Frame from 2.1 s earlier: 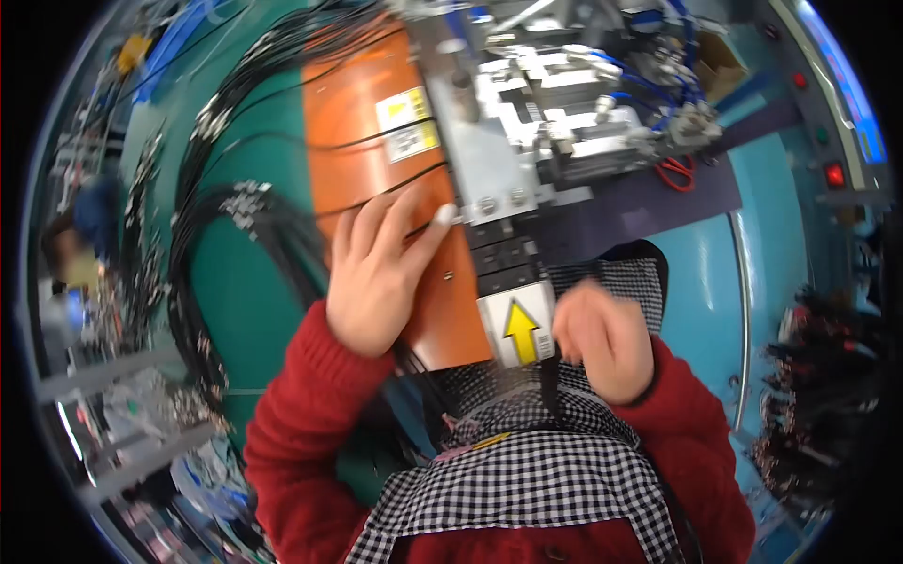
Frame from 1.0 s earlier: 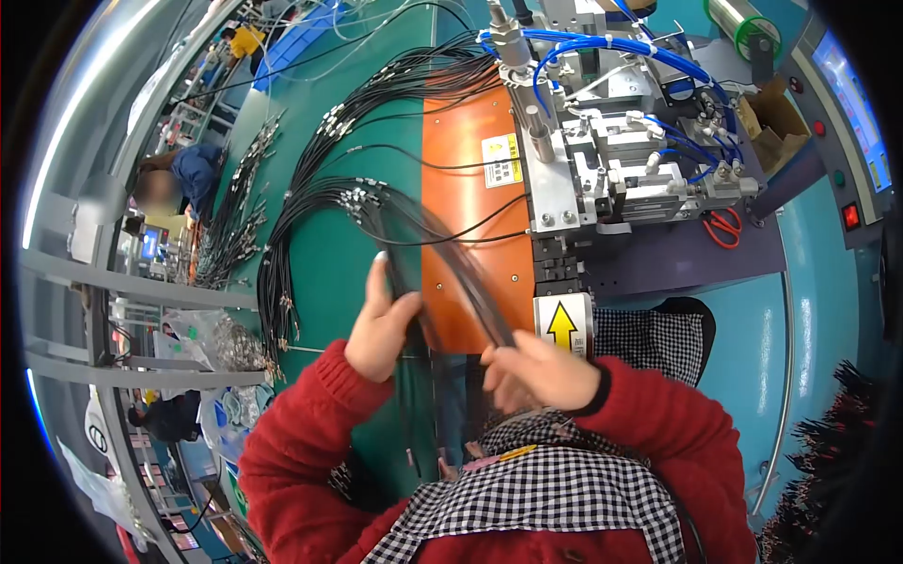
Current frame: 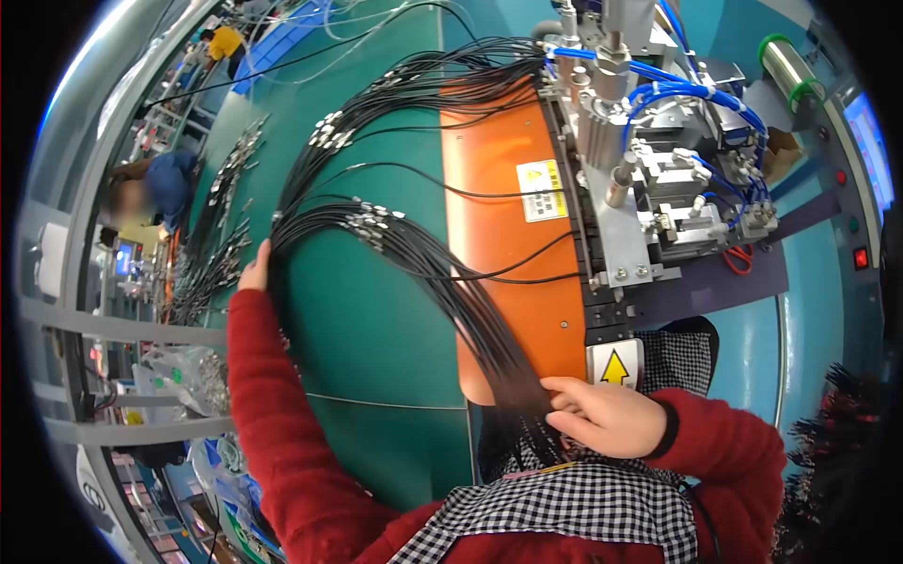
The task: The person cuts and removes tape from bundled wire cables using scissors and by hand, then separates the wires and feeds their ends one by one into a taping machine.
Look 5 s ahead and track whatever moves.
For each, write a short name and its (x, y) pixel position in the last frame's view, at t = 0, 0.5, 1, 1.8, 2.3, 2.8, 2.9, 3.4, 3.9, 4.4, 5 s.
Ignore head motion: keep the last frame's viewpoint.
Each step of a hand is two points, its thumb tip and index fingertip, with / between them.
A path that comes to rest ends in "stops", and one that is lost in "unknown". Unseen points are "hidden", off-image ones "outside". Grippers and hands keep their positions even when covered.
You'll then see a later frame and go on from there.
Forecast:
black cable with stripped end: hidden (470, 271) (510, 278) (514, 276) (517, 268) (524, 271) (525, 271) (524, 268) (517, 266) (522, 263) (525, 265)
black cable with stripped end: hidden (470, 274) (510, 279) (513, 279) (512, 271) (521, 275) (523, 275) (523, 276) (509, 273) (513, 272) (516, 273)
black cable with stripped end: hidden (470, 277) (510, 282) (512, 282) (511, 273) (520, 278) (522, 278) (522, 279) (508, 276) (512, 274) (516, 276)
left hand: (264, 251)/(245, 264) (264, 294)/(252, 296) (600, 397)/(614, 369) (618, 331)/(620, 330) (616, 333)/(621, 322) (620, 337)/(631, 323) (619, 334)/(630, 321) (621, 329)/(625, 321) (611, 344)/(623, 328) (612, 348)/(627, 331) (618, 354)/(629, 338)
right hand: (560, 416)/(559, 397) (535, 372)/(551, 365) (634, 391)/(629, 376) (673, 317)/(665, 297) (648, 340)/(646, 331) (646, 335)/(646, 326) (645, 334)/(645, 325) (632, 334)/(631, 331) (650, 328)/(656, 322) (658, 339)/(663, 334) (657, 340)/(657, 335)

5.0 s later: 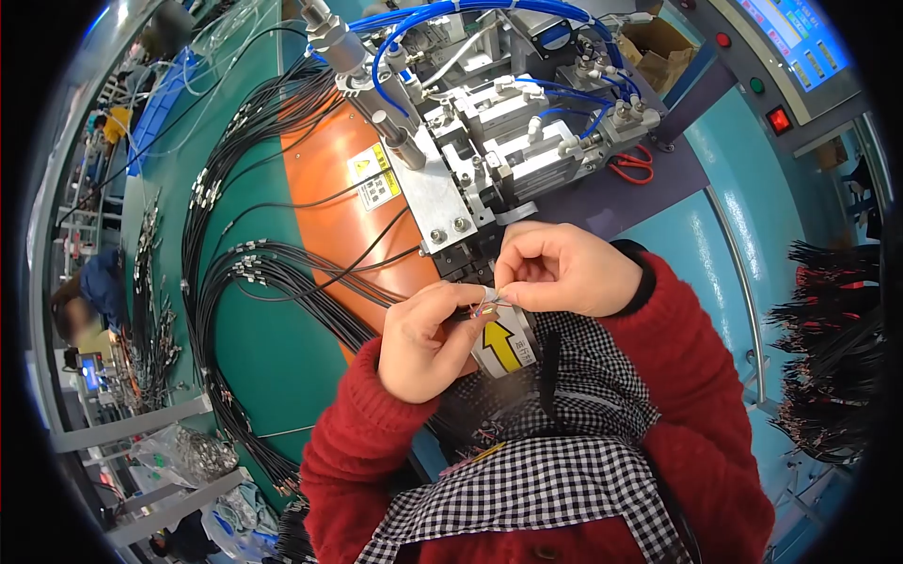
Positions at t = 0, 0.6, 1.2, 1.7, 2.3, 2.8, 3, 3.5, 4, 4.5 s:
left hand: (478, 319)/(480, 299) (476, 302)/(480, 291) (476, 309)/(482, 298) (452, 306)/(459, 291) (445, 306)/(469, 276) (437, 303)/(471, 273) (437, 301)/(472, 270) (436, 303)/(476, 270) (437, 301)/(476, 267) (448, 298)/(475, 267)
right hand: (510, 292)/(507, 288) (499, 296)/(497, 286) (506, 302)/(504, 301) (515, 278)/(517, 279) (512, 267)/(511, 269) (511, 270)/(512, 272) (506, 269)/(509, 268) (505, 266)/(507, 262) (506, 268)/(506, 272) (512, 258)/(512, 262)

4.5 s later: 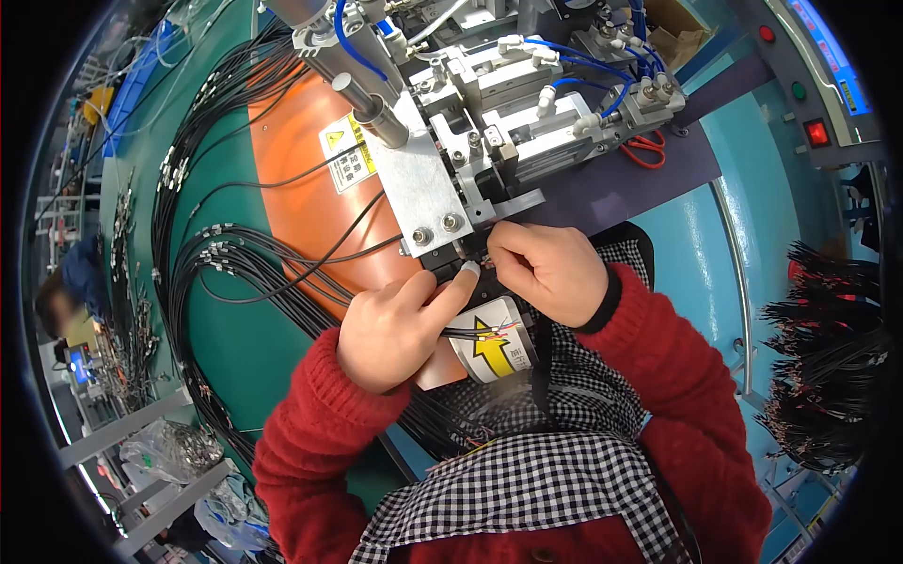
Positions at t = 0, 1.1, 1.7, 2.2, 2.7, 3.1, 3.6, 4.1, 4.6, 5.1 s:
left hand: (434, 299)/(467, 265) (453, 320)/(457, 294) (472, 305)/(477, 294) (471, 301)/(476, 281) (462, 298)/(466, 281) (466, 301)/(472, 293) (469, 314)/(477, 296) (454, 312)/(456, 292) (432, 307)/(462, 274) (427, 304)/(455, 277)
right hand: (510, 253)/(510, 258) (515, 310)/(508, 298) (515, 288)/(518, 277) (498, 299)/(503, 290) (494, 296)/(492, 286) (496, 293)/(492, 285) (505, 306)/(509, 305) (515, 284)/(517, 287) (504, 265)/(501, 258) (507, 261)/(502, 256)

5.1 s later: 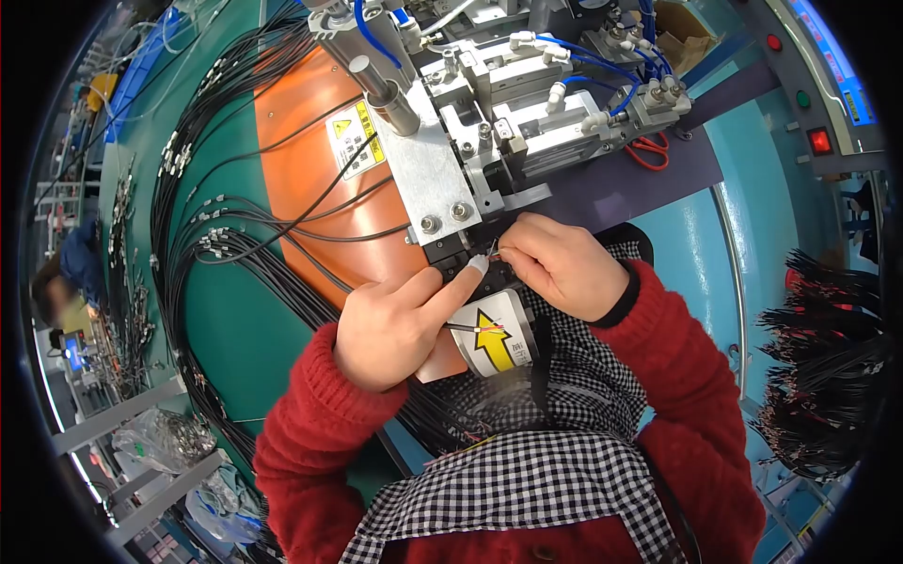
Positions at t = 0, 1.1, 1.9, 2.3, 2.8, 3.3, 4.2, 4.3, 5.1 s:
black cable with stripped end: (309, 257) (309, 254) (307, 251) (309, 250) (306, 251) (301, 253) (316, 212) stops
black cable with stripped end: (309, 261) (309, 259) (306, 257) (308, 257) (305, 257) (300, 259) (314, 287) (315, 289) (308, 272)
left hand: (430, 295)/(459, 269) (429, 295)/(465, 265) (439, 286)/(469, 257) (439, 287)/(465, 259) (440, 289)/(461, 264) (413, 306)/(425, 283) (479, 319)/(485, 302) (491, 316)/(496, 300) (471, 292)/(470, 280)
right hand: (512, 254)/(507, 249) (508, 256)/(510, 252) (511, 255)/(511, 250) (510, 255)/(510, 250) (501, 253)/(508, 248) (505, 254)/(506, 252) (507, 316)/(507, 304) (519, 308)/(526, 295) (495, 294)/(502, 283)

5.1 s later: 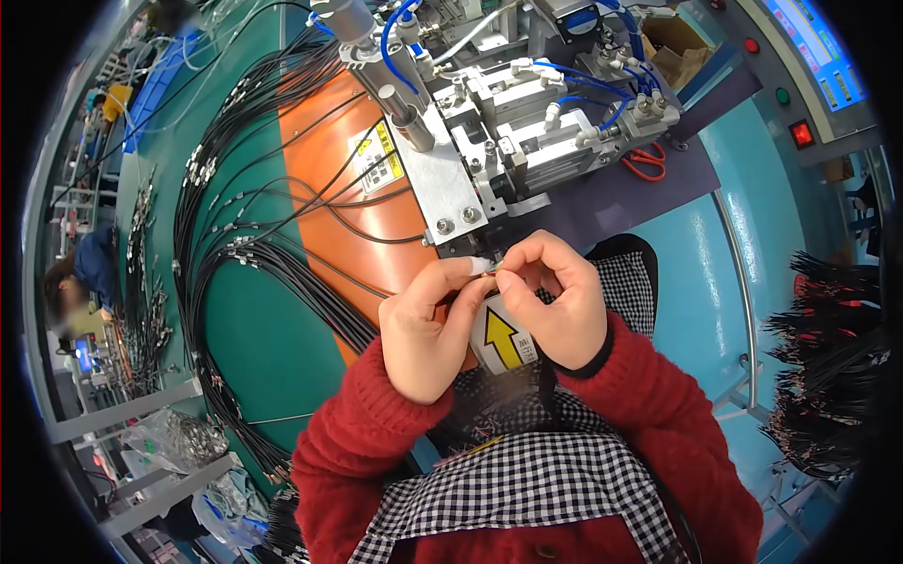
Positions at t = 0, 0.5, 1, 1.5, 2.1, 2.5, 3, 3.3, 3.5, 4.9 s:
left hand: (480, 288)/(479, 277) (483, 286)/(481, 277) (483, 295)/(487, 286) (487, 301)/(494, 292) (451, 289)/(464, 268) (454, 294)/(481, 264) (454, 292)/(481, 266) (453, 289)/(480, 263) stops
right hand: (501, 289)/(506, 278) (513, 281)/(514, 273) (512, 290)/(510, 281) (513, 300)/(515, 301) (516, 268)/(516, 268) (521, 260)/(515, 260) (517, 263)/(514, 259) (516, 264)/(514, 260) (514, 265)/(514, 261) (510, 257)/(511, 269)

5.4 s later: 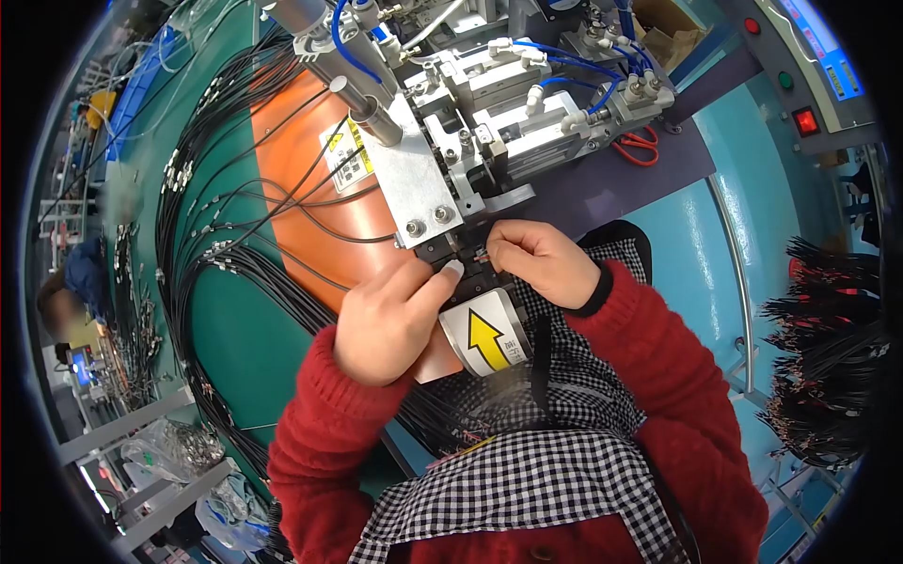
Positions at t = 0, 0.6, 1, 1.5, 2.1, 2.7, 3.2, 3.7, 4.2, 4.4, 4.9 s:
bundle of black cables: (222, 255) (222, 255) (222, 255) (210, 265) (237, 246) (238, 246) (220, 253) (215, 256) (208, 265) stops
black cable with stripped end: (305, 266) (283, 195) stops
small bunch of black cables: hidden hidden hidden hidden hidden hidden hidden (260, 263) (296, 275) (290, 275) (293, 288)
left hand: (423, 291)/(445, 269) (382, 261)/(388, 241) (304, 330)/(302, 304) (233, 284)/(216, 265) (189, 329)/(174, 332) (163, 348)/(165, 344) (242, 285)/(226, 264) (249, 278)/(236, 260) (258, 268)/(254, 260) (379, 345)/(376, 322) (483, 380)/(480, 355)
right hand: (491, 252)/(491, 268) (513, 251)/(505, 266) (471, 424)/(472, 408) (425, 402)/(445, 401) (264, 269)/(271, 259) (241, 246)/(269, 245) (253, 246)/(277, 244) (264, 262)/(268, 241) (458, 369)/(439, 332) (466, 395)/(445, 365) (523, 384)/(514, 365)

